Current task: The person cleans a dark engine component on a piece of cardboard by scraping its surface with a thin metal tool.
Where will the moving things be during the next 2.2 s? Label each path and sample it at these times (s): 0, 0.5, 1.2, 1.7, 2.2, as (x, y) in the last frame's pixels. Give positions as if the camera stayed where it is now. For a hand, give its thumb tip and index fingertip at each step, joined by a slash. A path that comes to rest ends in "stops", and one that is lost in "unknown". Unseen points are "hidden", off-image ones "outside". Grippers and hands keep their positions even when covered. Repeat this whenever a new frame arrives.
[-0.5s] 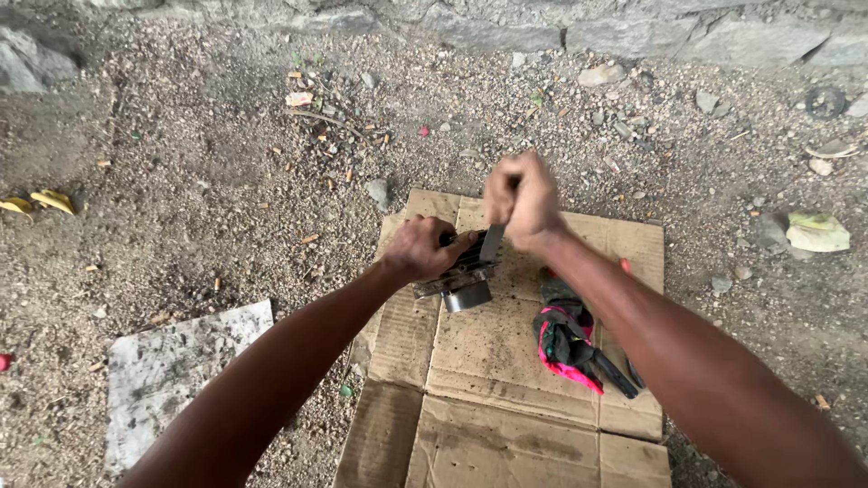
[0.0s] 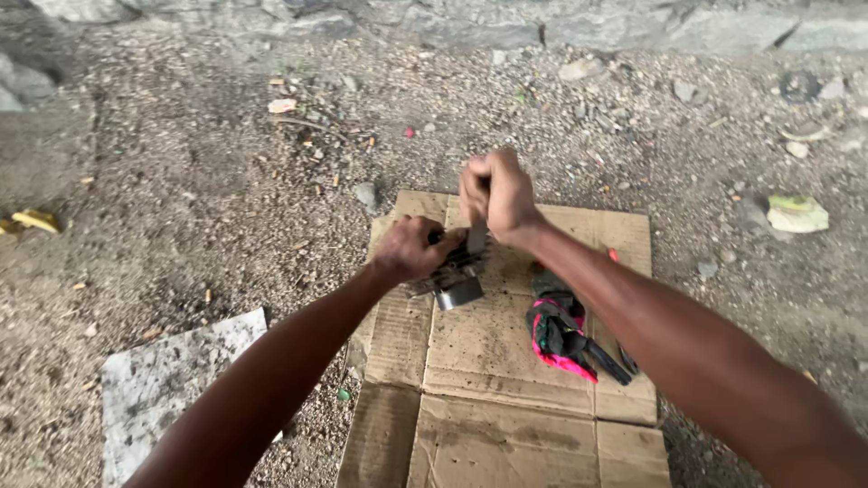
thin metal scraper blade: (476, 236) (481, 271) (472, 244) (476, 267) (474, 236)
right hand: (480, 167)/(486, 203) (487, 183)/(482, 225) (480, 175)/(480, 220) (469, 185)/(473, 228) (478, 172)/(488, 205)

